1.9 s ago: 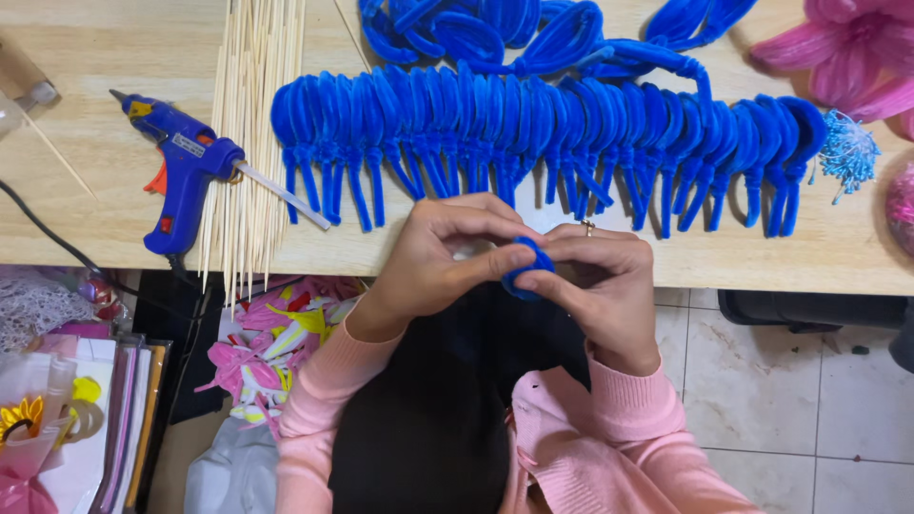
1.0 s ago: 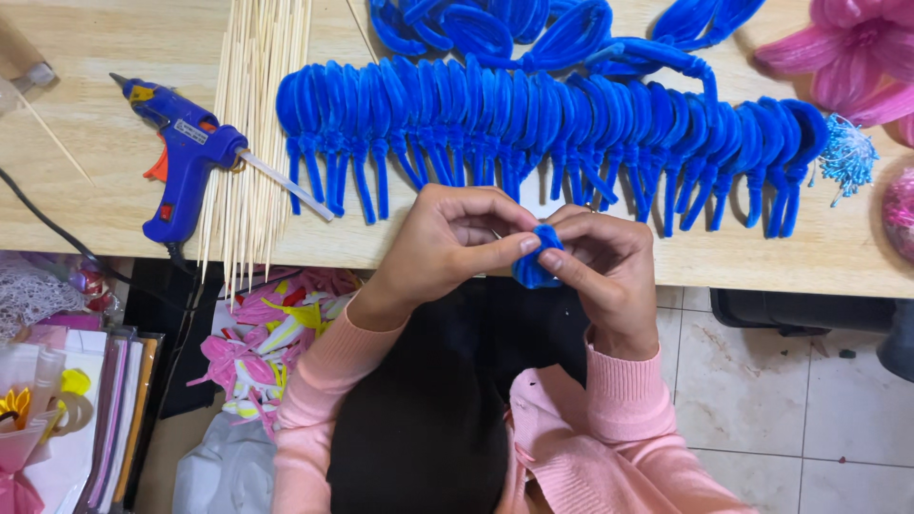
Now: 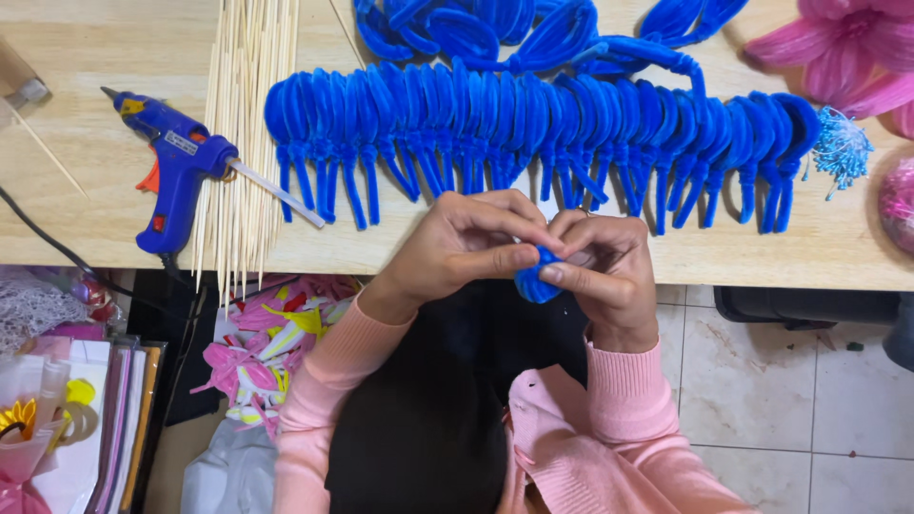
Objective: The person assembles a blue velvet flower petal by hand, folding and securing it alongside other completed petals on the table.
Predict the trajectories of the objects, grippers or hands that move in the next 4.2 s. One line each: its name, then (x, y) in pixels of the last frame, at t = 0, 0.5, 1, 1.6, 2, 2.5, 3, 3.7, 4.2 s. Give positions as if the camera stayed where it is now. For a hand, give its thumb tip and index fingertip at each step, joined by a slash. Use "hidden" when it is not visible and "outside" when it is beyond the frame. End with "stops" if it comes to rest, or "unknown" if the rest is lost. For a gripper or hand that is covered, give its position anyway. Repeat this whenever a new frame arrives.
blue velvet pipe-cleaner petal: (538, 274) (548, 276) (526, 211) (517, 198) (522, 195) (520, 201) (525, 206) (528, 214) (528, 220)
left hand: (541, 247)/(556, 238) (564, 250)/(547, 248) (528, 207)/(518, 182) (504, 179)/(505, 177) (522, 200)/(513, 187) (508, 186)/(514, 188) (517, 195)/(522, 198) (526, 196)/(531, 198) (527, 203)/(529, 202)
right hand: (535, 273)/(554, 262) (541, 259)/(551, 247) (520, 264)/(531, 218) (524, 249)/(526, 227) (539, 221)/(534, 216) (539, 242)/(536, 218) (536, 240)/(542, 231) (537, 254)/(547, 228) (536, 259)/(549, 239)

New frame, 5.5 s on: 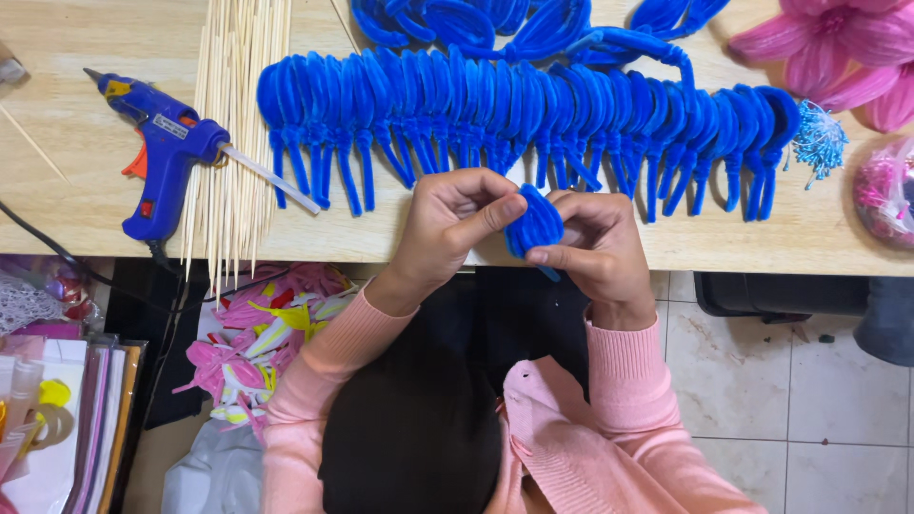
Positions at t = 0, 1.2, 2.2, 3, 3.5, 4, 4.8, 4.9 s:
blue velvet pipe-cleaner petal: (533, 223) (541, 203) (547, 201) (526, 232) (529, 228) (555, 165) (546, 127) (534, 124)
left hand: (526, 194)/(528, 206) (540, 230)/(536, 182) (539, 228)/(548, 212) (523, 207)/(534, 208) (550, 195)/(539, 208) (590, 117)/(570, 134) (571, 168)/(550, 114) (554, 158)/(534, 111)
right hand: (522, 257)/(542, 241) (525, 241)/(540, 199) (544, 238)/(562, 192) (512, 268)/(539, 257) (511, 263)/(552, 250) (519, 221)/(564, 206) (548, 170)/(539, 188) (539, 178)/(530, 186)

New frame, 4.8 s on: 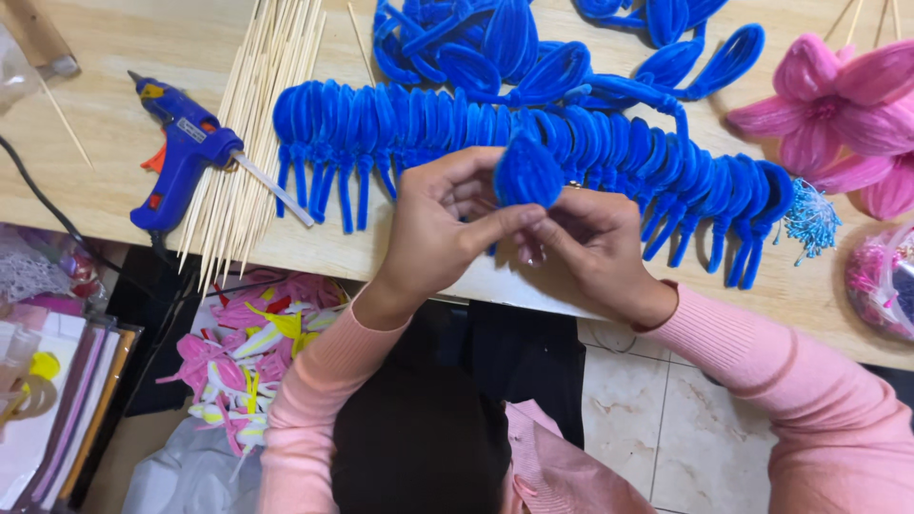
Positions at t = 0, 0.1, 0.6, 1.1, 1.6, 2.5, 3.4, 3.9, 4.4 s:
blue velvet pipe-cleaner petal: (527, 173) (515, 169) (511, 176) (508, 171) (517, 181) (529, 190) (525, 207) (532, 232) (544, 226)
left hand: (544, 214)/(531, 161) (531, 203)/(517, 157) (523, 169)/(517, 160) (501, 149)/(513, 156) (519, 155)/(530, 155) (536, 209)/(524, 179) (517, 184)/(522, 194) (526, 200)/(533, 207) (532, 223)/(529, 201)
right hand: (526, 213)/(517, 229) (517, 220)/(507, 226) (519, 210)/(505, 232) (524, 197)/(509, 183) (532, 200)/(538, 197) (526, 221)/(539, 206) (521, 242)/(532, 218) (532, 251)/(545, 239) (538, 239)/(541, 229)

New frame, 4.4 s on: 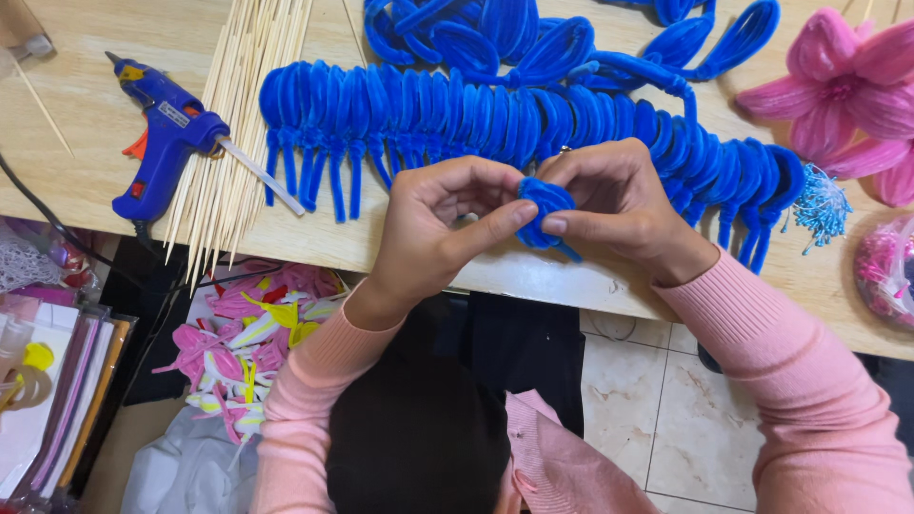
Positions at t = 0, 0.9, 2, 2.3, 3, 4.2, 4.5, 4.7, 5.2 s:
blue velvet pipe-cleaner petal: (544, 213) (546, 232) (549, 179) (549, 183) (554, 168) (539, 187) (533, 189) (541, 200) (538, 204)
left hand: (531, 210)/(528, 187) (542, 233)/(544, 205) (542, 213)/(525, 209) (542, 225)/(522, 223) (550, 216)/(544, 210) (519, 183)/(521, 189) (521, 187)/(516, 180) (528, 194)/(525, 190) (532, 202)/(519, 180)
right hand: (537, 227)/(540, 217) (541, 249)/(542, 234) (570, 153)/(568, 179) (580, 155)/(555, 170) (533, 210)/(516, 160) (532, 228)/(550, 218) (522, 224)/(540, 209) (524, 238)/(556, 225) (517, 239)/(546, 229)

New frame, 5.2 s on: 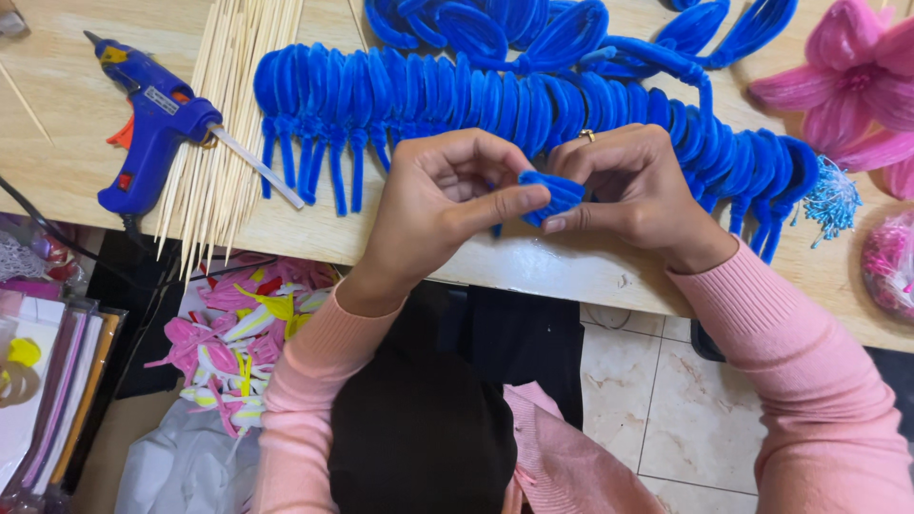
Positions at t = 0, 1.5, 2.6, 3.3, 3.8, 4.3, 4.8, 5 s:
blue velvet pipe-cleaner petal: (551, 197) (536, 190) (540, 197) (523, 172) (519, 158) (529, 164) (550, 175) (544, 171)
left hand: (545, 196)/(531, 173) (526, 173)/(534, 175) (523, 179)/(525, 172) (501, 148)/(504, 143) (492, 135)/(496, 128) (514, 145)/(515, 136) (551, 206)/(548, 169) (548, 205)/(539, 164)
right hand: (529, 234)/(558, 223) (534, 221)/(545, 203) (546, 230)/(565, 212) (530, 213)/(537, 199) (540, 176)/(556, 194) (546, 183)/(531, 154) (571, 180)/(559, 177) (554, 208)/(549, 179)

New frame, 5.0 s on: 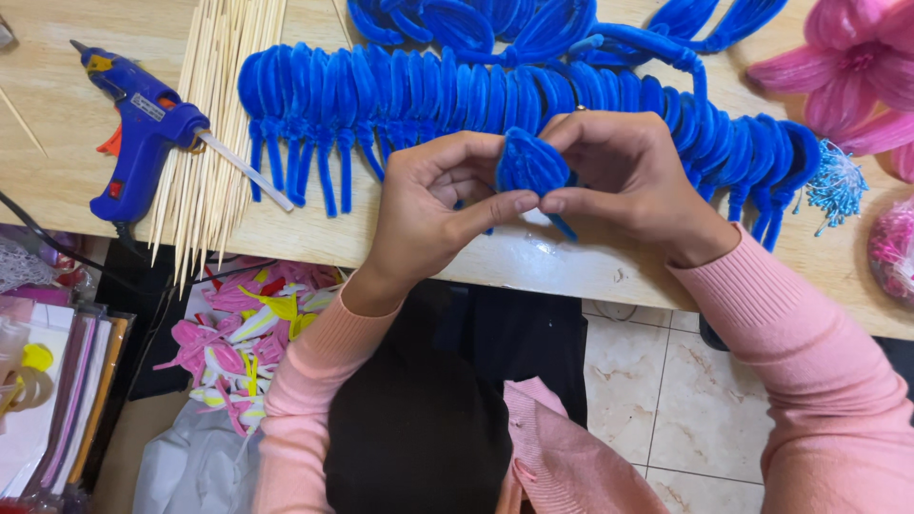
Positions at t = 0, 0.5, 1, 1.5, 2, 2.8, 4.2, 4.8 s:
blue velvet pipe-cleaner petal: (530, 166) (537, 191) (547, 211) (541, 239) (513, 184) (518, 154) (537, 158) (515, 154)
left hand: (535, 201)/(525, 159) (528, 180)/(515, 188) (514, 193)/(541, 169) (540, 220)/(547, 214) (496, 158)/(506, 150) (521, 172)/(520, 146) (520, 182)/(522, 161) (504, 172)/(510, 163)
right hand: (541, 204)/(536, 173) (511, 224)/(540, 211) (536, 247)/(555, 232) (529, 268)/(558, 247) (520, 228)/(514, 199) (510, 208)/(519, 186) (508, 215)/(517, 187) (513, 209)/(522, 187)

